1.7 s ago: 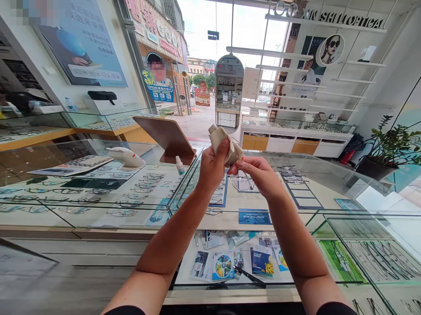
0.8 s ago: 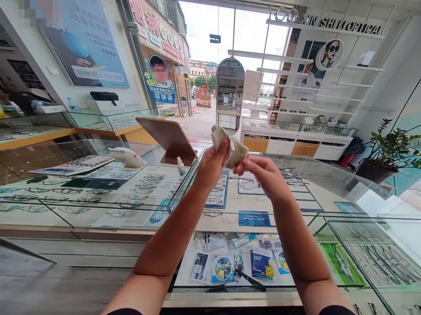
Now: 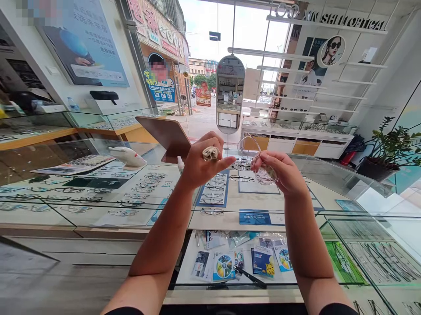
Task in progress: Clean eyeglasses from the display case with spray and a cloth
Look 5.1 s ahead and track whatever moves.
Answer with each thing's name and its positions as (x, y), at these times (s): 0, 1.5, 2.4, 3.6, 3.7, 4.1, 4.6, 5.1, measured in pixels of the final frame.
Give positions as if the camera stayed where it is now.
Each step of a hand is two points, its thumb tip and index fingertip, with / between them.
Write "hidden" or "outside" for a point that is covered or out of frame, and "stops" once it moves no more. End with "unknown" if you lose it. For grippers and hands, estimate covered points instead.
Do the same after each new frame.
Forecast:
clear thin-rimmed eyeglasses: (250, 153) (247, 151) (245, 139) (248, 139) (248, 139) (247, 138) (243, 137) (243, 139)
beige cleaning cloth: (210, 154) (205, 157) (209, 149) (216, 152) (217, 152) (213, 148) (203, 144) (205, 143)
left hand: (241, 163)/(220, 160) (236, 170)/(229, 140) (237, 153)/(224, 130) (242, 150)/(227, 133) (243, 150)/(228, 134) (238, 149)/(226, 131) (229, 146)/(217, 129) (227, 148)/(215, 131)
right hand: (260, 153)/(255, 167) (259, 165)/(264, 144) (260, 153)/(269, 133) (260, 151)/(265, 133) (259, 151)/(265, 133) (261, 151)/(267, 133) (258, 151)/(265, 134) (257, 153)/(265, 135)

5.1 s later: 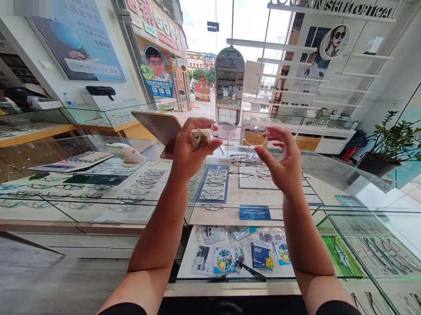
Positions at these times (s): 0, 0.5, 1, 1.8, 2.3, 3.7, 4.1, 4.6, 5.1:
beige cleaning cloth: (201, 138) (200, 139) (202, 141) (207, 144) (201, 139) (207, 145) (208, 146) stops
left hand: (223, 143)/(212, 125) (225, 143)/(212, 126) (231, 148)/(211, 126) (235, 149)/(217, 127) (227, 146)/(214, 124) (234, 145)/(216, 124) (235, 145)/(218, 123) (231, 144)/(210, 120) (228, 147)/(209, 121)
right hand: (256, 148)/(264, 129) (257, 147)/(264, 129) (258, 146)/(258, 129) (259, 147)/(258, 129) (259, 145)/(264, 126) (262, 144)/(265, 125) (262, 144)/(265, 123) (257, 145)/(268, 116) (259, 144)/(265, 121)

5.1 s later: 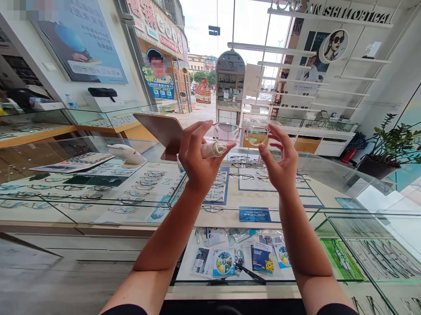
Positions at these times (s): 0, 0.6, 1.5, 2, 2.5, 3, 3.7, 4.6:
clear thin-rimmed eyeglasses: (241, 135) (239, 136) (242, 138) (244, 140) (246, 166) (249, 162) (251, 152) (248, 161)
beige cleaning cloth: (213, 150) (206, 150) (211, 150) (210, 149) (224, 154) (232, 168) (214, 166) (209, 164)
left hand: (230, 150)/(212, 124) (231, 149)/(208, 124) (237, 150)/(216, 125) (238, 154)/(217, 127) (233, 158)/(243, 159) (240, 158)/(241, 169) (218, 166)/(214, 168) (214, 163)/(210, 168)
right hand: (261, 146)/(266, 124) (274, 142)/(268, 130) (276, 140)/(268, 136) (280, 139)/(268, 138) (247, 170)/(239, 157) (239, 167)/(237, 162) (249, 159)/(250, 160) (244, 174)/(245, 173)

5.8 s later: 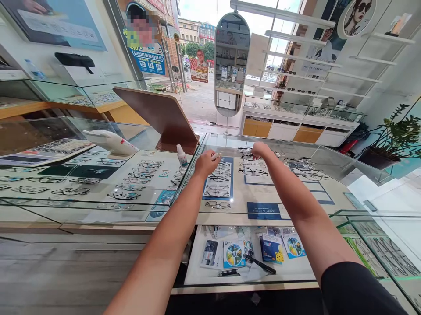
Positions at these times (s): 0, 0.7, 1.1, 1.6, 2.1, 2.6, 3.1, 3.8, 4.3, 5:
black round-framed eyeglasses: (249, 157) (265, 161) (261, 172) (250, 183) (255, 187) (259, 189) (261, 190) (266, 185) (273, 178) (290, 175)
beige cleaning cloth: (215, 156) (225, 162) (225, 166) stops
small white spray bottle: (182, 157) (182, 157) (182, 157) (182, 157) (182, 157) (182, 157) (182, 157) (182, 157) (182, 157) (194, 154)
left hand: (218, 157)/(216, 159) (225, 158)/(223, 153) (255, 167)/(252, 174) (251, 190)/(244, 185) (257, 190)/(249, 188) (235, 178)/(237, 177) (230, 173)/(231, 172) (253, 194)/(257, 190) (250, 187)/(248, 190) (191, 151)/(181, 140)
right hand: (250, 156)/(250, 159) (270, 166)/(263, 162) (268, 182)/(257, 174) (259, 193)/(255, 183) (260, 188)/(256, 187) (263, 190)/(263, 193) (264, 191)/(264, 193) (272, 185)/(268, 185) (278, 182)/(274, 181) (293, 179)/(288, 176)

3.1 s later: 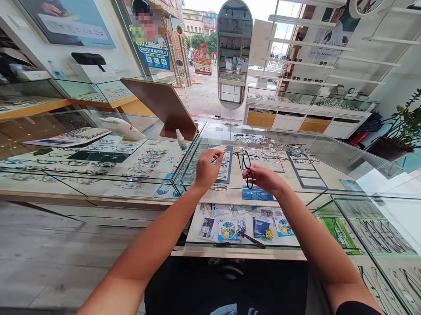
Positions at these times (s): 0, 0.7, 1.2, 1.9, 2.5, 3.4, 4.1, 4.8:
black round-framed eyeglasses: (248, 170) (252, 165) (258, 158) (271, 153) (265, 156) (245, 167) (250, 163) (254, 161)
small white spray bottle: (181, 140) (181, 140) (181, 140) (191, 138) (199, 136) (227, 165) (229, 170) (195, 147)
left hand: (221, 155)/(223, 155) (242, 173)/(245, 170) (239, 167)/(238, 171) (188, 136)/(179, 126) (208, 137)/(203, 140) (231, 154)/(229, 171) (241, 163)/(231, 176) (199, 152)/(196, 147)
right hand: (249, 168)/(250, 172) (255, 162)/(254, 165) (260, 159)/(259, 161) (271, 156)/(270, 155) (266, 158)/(266, 159) (247, 167)/(248, 170) (251, 163)/(253, 167) (255, 160)/(258, 164)

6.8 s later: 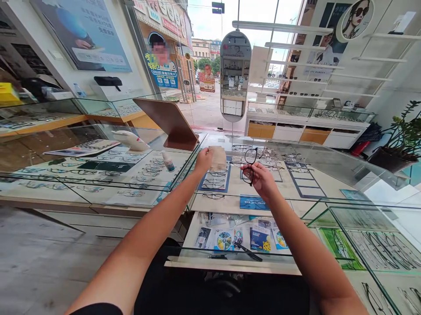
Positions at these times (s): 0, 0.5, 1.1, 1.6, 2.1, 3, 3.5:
beige cleaning cloth: (218, 158) (234, 174) (235, 180) (234, 179) (235, 179) stops
left hand: (213, 151)/(214, 154) (232, 169)/(231, 166) (234, 174)/(237, 172) (230, 178)/(240, 170) (233, 182)/(241, 171) (239, 173)/(246, 174) (242, 173)/(246, 177)

